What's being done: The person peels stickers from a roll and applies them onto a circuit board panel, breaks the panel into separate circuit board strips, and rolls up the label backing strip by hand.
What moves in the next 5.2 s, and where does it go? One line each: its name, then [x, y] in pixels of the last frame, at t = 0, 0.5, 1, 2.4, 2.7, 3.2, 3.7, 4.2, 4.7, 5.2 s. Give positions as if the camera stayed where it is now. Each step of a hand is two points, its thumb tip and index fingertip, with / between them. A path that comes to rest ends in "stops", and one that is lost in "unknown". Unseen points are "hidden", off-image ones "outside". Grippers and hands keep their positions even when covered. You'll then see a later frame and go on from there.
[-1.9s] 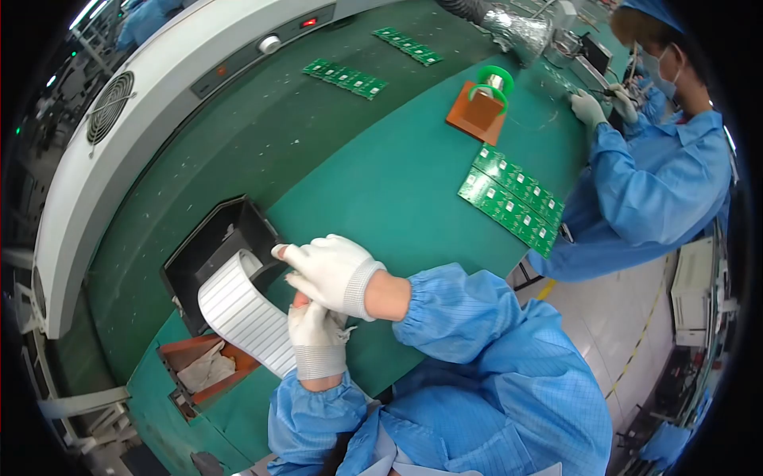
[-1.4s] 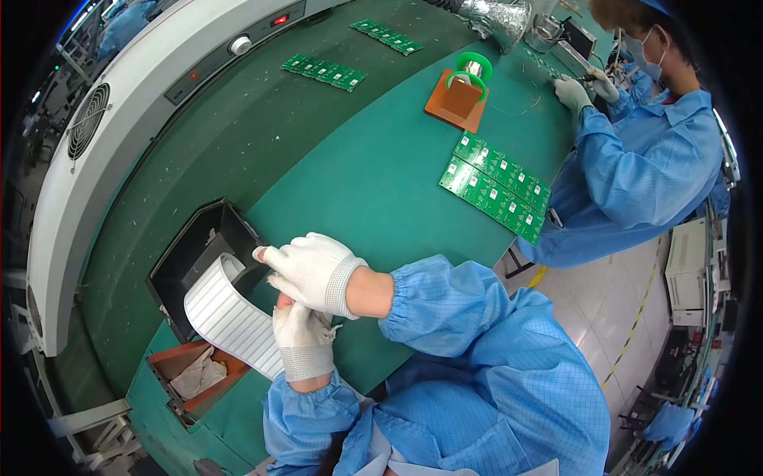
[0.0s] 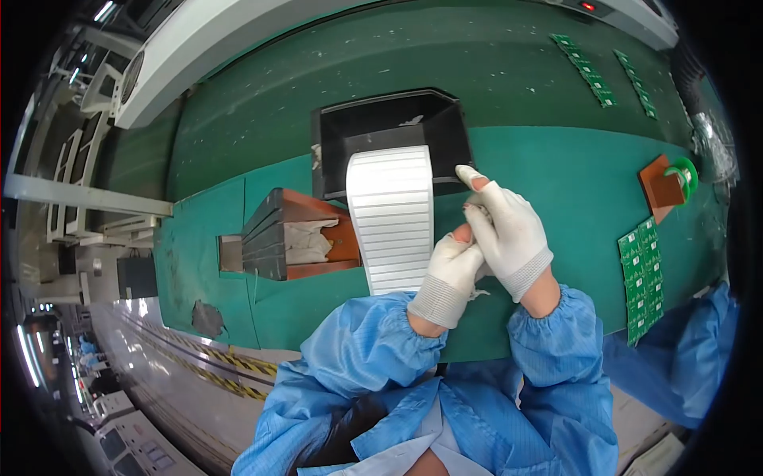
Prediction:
right hand: [472, 210]/[465, 172] [469, 212]/[463, 175] [471, 209]/[464, 171] [459, 212]/[462, 173] stops

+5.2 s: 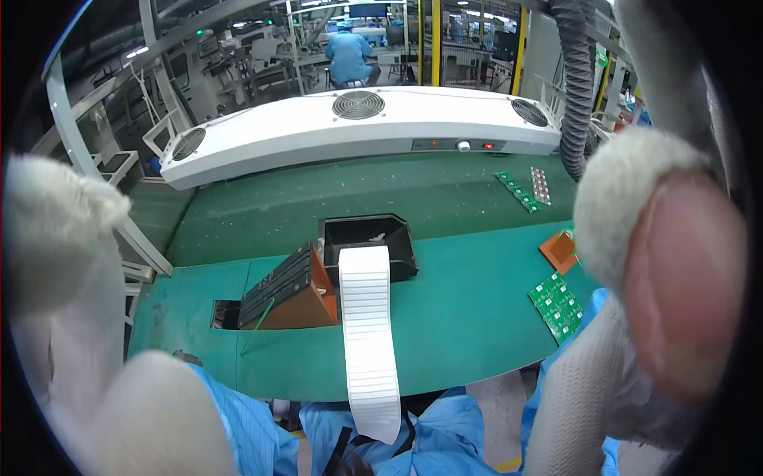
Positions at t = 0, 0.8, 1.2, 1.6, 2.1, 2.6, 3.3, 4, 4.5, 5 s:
white label roll strip: [367, 333] [367, 333] [367, 333] [367, 333] [367, 333] [367, 333] [367, 333] [367, 333] [370, 346] [368, 301]
right hand: [669, 191]/[652, 166] [663, 203]/[655, 175] [663, 210]/[661, 182] [665, 208]/[667, 180] [681, 291]/[700, 260] unknown

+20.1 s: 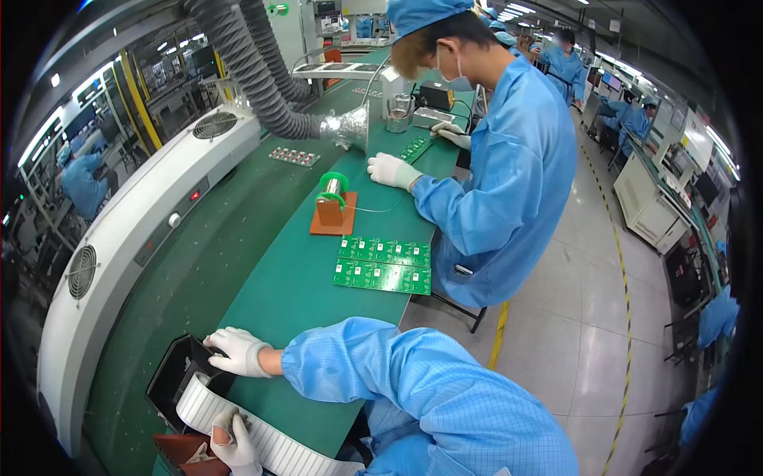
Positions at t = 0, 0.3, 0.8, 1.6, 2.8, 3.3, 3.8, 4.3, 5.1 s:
white label roll strip: [213, 411] [209, 408] [208, 408] [211, 408] [258, 460] [260, 462] [251, 456] [247, 448] [248, 447]
left hand: [233, 417]/[233, 408] [226, 414]/[227, 405] [226, 415]/[226, 407] [232, 415]/[230, 407] [229, 422]/[225, 418] [230, 425]/[227, 423] [228, 423]/[222, 418] [233, 419]/[227, 412] [233, 418]/[228, 411]
right hand: [214, 360]/[211, 345] [218, 358]/[211, 344] [219, 354]/[210, 341] [215, 358]/[208, 340] [213, 357]/[204, 350] [224, 367]/[218, 362] [220, 384]/[213, 380] stops

